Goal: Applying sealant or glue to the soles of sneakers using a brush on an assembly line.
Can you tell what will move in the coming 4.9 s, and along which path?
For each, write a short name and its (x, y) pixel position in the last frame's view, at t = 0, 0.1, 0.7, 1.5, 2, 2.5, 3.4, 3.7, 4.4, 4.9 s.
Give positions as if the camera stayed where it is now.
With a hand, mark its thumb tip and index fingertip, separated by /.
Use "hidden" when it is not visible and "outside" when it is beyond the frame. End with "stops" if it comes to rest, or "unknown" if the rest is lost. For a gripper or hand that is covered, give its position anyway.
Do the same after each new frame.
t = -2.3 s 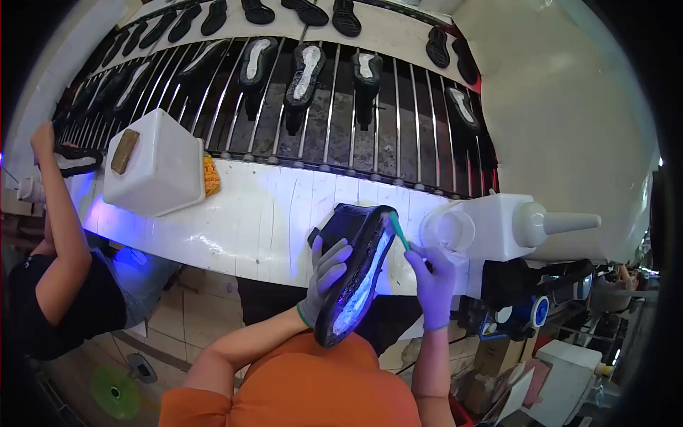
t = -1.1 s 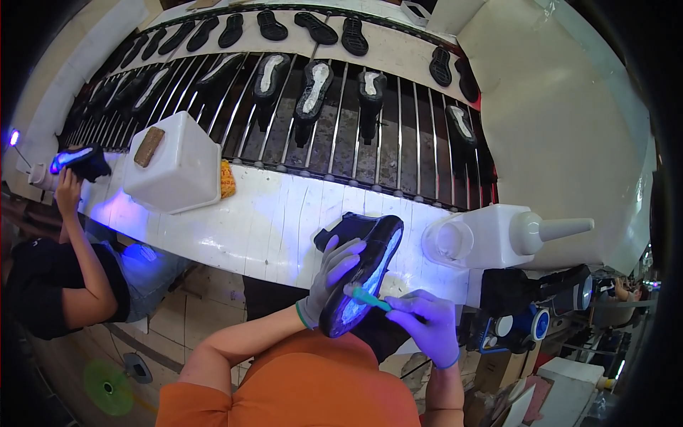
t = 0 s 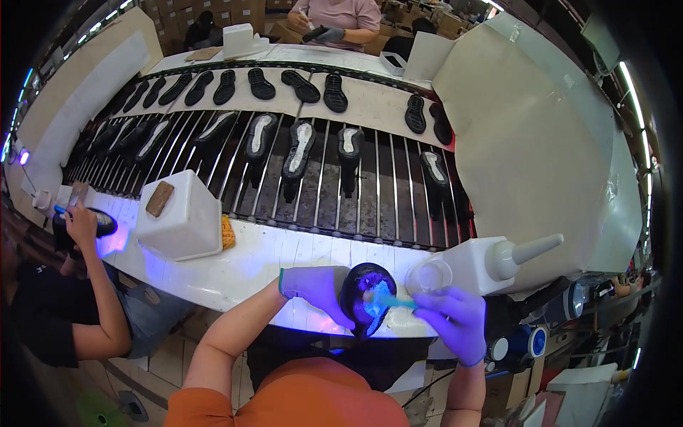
green toothbrush: (393, 302) (392, 282) (436, 287) (408, 289) (396, 316) (408, 277) (400, 327) (399, 336) (399, 348) (399, 339)
black ankle boot with white underside: (368, 299) (369, 298) (332, 272) (345, 296) (364, 296) (375, 304) (369, 301) (369, 303) (363, 331) (362, 353)
left hand: (352, 328)/(359, 308) (354, 327)/(363, 308) (329, 303)/(332, 269) (328, 274)/(345, 273) (358, 290)/(364, 270) (377, 317)/(374, 268) (368, 294)/(370, 278) (368, 289)/(371, 280) (379, 290)/(391, 303) (395, 352)/(410, 349)
right hand: (415, 314)/(416, 298) (416, 299)/(419, 282) (442, 300)/(446, 305) (423, 305)/(414, 297) (416, 332)/(416, 316) (426, 294)/(427, 278) (426, 331)/(420, 317) (425, 338)/(420, 325) (423, 346)/(415, 333) (422, 335)/(413, 323)

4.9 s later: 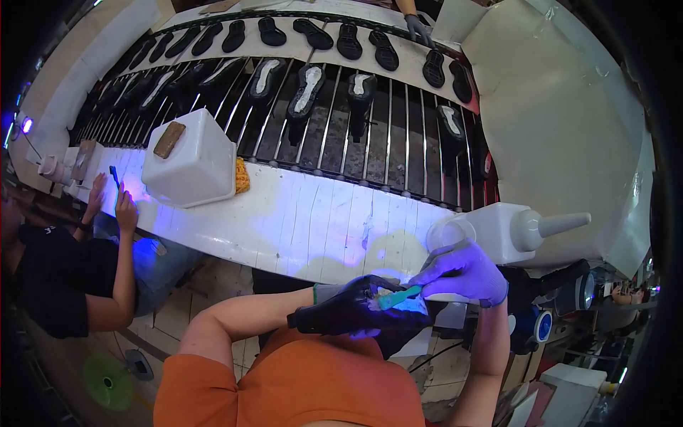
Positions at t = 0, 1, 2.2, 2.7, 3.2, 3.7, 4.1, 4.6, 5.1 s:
green toothbrush: (398, 297) (443, 200) (417, 275) (419, 270) (450, 217) (458, 264) (448, 257) (446, 254) (462, 286)
black ankle boot with white underside: (357, 310) (369, 279) (361, 255) (362, 252) (353, 245) (358, 234) (358, 236) (388, 120) (399, 123)
left hand: (393, 312)/(409, 311) (389, 244)/(403, 256) (371, 218)/(387, 227) (369, 202)/(383, 217) (364, 210)/(362, 212) (340, 247)/(329, 193) (337, 288)/(349, 223) (396, 154)/(382, 118) (400, 169)/(387, 138)
right hand: (424, 296)/(414, 280) (455, 228)/(452, 214) (440, 281)/(436, 264) (442, 280)/(439, 265) (462, 242)/(464, 227) (438, 270)/(439, 261) (437, 261)/(424, 263) (433, 258)/(424, 261) (450, 278)/(437, 275)

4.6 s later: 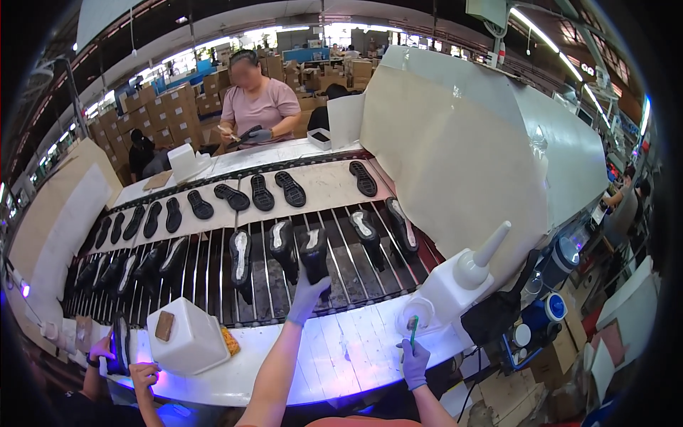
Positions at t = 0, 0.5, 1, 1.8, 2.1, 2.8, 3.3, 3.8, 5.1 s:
green toothbrush: (413, 332) (442, 346) (427, 354) (423, 349) (421, 336) (426, 321) (433, 329) (368, 392) (378, 339)
black ankle boot with white underside: (401, 227) (401, 227) (399, 232) (377, 254) (309, 324) (316, 368) (332, 378) (353, 377) (359, 372)
left hand: (328, 283)/(307, 258) (339, 291)/(318, 272) (387, 217)/(373, 217) (341, 226)/(355, 221) (269, 300)/(283, 295) (338, 375)/(320, 358) (359, 388)/(338, 361) (324, 381)/(337, 364) (381, 377)/(343, 369)
right hand: (403, 342)/(398, 347) (427, 347)/(416, 351) (418, 355)/(413, 355) (416, 352)/(413, 350) (420, 346)/(422, 339) (435, 332)/(438, 329) (438, 333)/(431, 334) (387, 390)/(382, 381) (394, 347)/(394, 341)

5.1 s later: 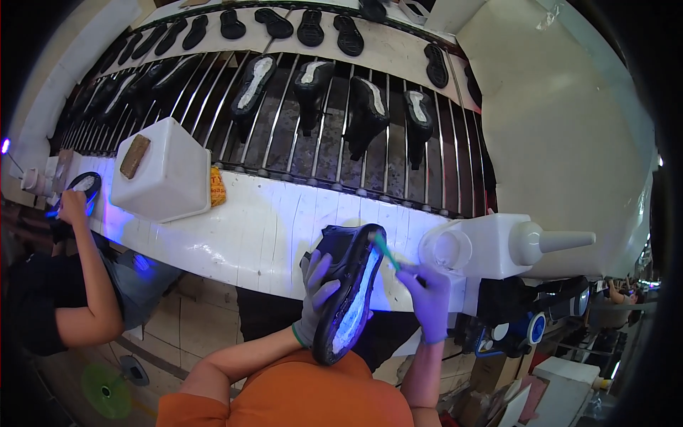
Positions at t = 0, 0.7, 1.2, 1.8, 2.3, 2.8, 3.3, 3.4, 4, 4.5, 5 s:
green toothbrush: (386, 253) (376, 275) (371, 290) (383, 266) (341, 347) (370, 299) (372, 320) (377, 307) (387, 283) (446, 260) (448, 269)
black ankle boot with white underside: (349, 290) (345, 289) (344, 290) (344, 291) (345, 288) (349, 289) (359, 298) (363, 293) (371, 265) (331, 233) (310, 261)
left hand: (369, 306)/(334, 281) (366, 307)/(333, 284) (365, 307)/(331, 282) (366, 309)/(334, 277) (365, 309)/(337, 268) (365, 302)/(353, 258) (356, 334)/(390, 271) (351, 336)/(394, 269) (349, 303)/(384, 263) (320, 254)/(328, 222) (277, 225)/(325, 238)
right hand: (400, 274)/(402, 266) (392, 298)/(393, 288) (388, 308)/(390, 295) (395, 290)/(397, 281) (369, 354)/(367, 337) (383, 321)/(388, 304) (392, 332)/(399, 314) (401, 317)/(407, 301) (429, 295)/(425, 280) (449, 277)/(454, 276) (451, 279)/(440, 278)

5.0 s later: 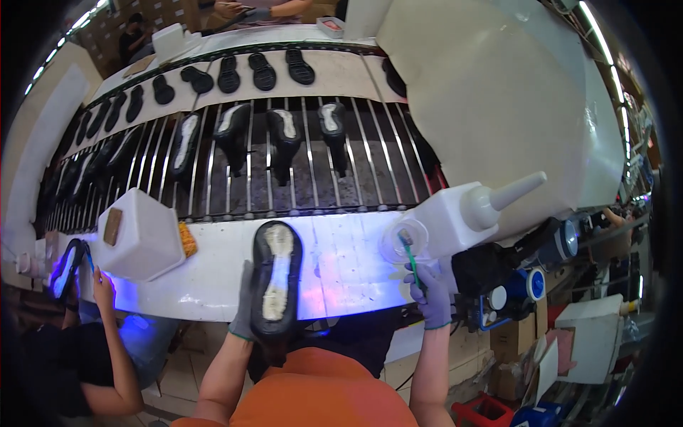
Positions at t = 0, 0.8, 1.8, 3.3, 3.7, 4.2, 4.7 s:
green toothbrush: (412, 259) (349, 275) (353, 236) (367, 314) (374, 321) (375, 314) (381, 307)
black ankle boot with white underside: (275, 285) (319, 285) (333, 286) (333, 289) (341, 311) (347, 334) (344, 337)
left hand: (239, 260)/(284, 262) (307, 276)/(317, 253) (327, 291)/(329, 256) (320, 251)/(340, 257) (341, 264)/(359, 275) (367, 312)/(380, 295) (389, 344)/(390, 341)
right hand: (417, 267)/(407, 270) (376, 290)/(370, 274) (384, 252)/(378, 237) (397, 312)/(384, 299) (401, 316)/(387, 304) (399, 308)/(385, 296) (402, 301)/(389, 289)

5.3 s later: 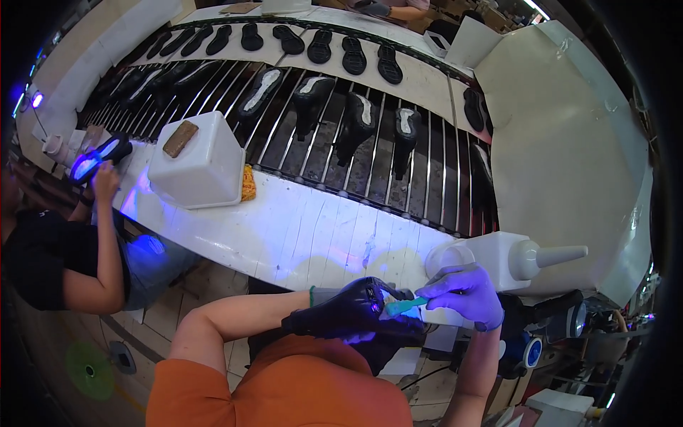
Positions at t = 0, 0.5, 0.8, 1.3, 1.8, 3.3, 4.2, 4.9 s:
green toothbrush: (406, 305) (408, 298) (408, 299) (404, 294) (413, 259) (406, 320) (443, 277) (403, 237)
black ankle boot with white underside: (354, 312) (359, 294) (362, 284) (361, 274) (372, 275) (363, 329) (352, 269) (350, 258)
left hand: (398, 326)/(400, 318) (383, 250)/(396, 271) (376, 234)/(387, 247) (369, 228)/(382, 248) (374, 240)/(379, 235) (395, 331)/(406, 319) (368, 275)/(387, 275) (349, 268)/(341, 247)
right hand: (428, 309)/(421, 293) (430, 312)/(428, 295) (432, 310)/(427, 295) (429, 310)/(427, 297) (434, 282)/(434, 275) (427, 321)/(422, 308) (440, 288)/(434, 288) (405, 260)/(404, 251)

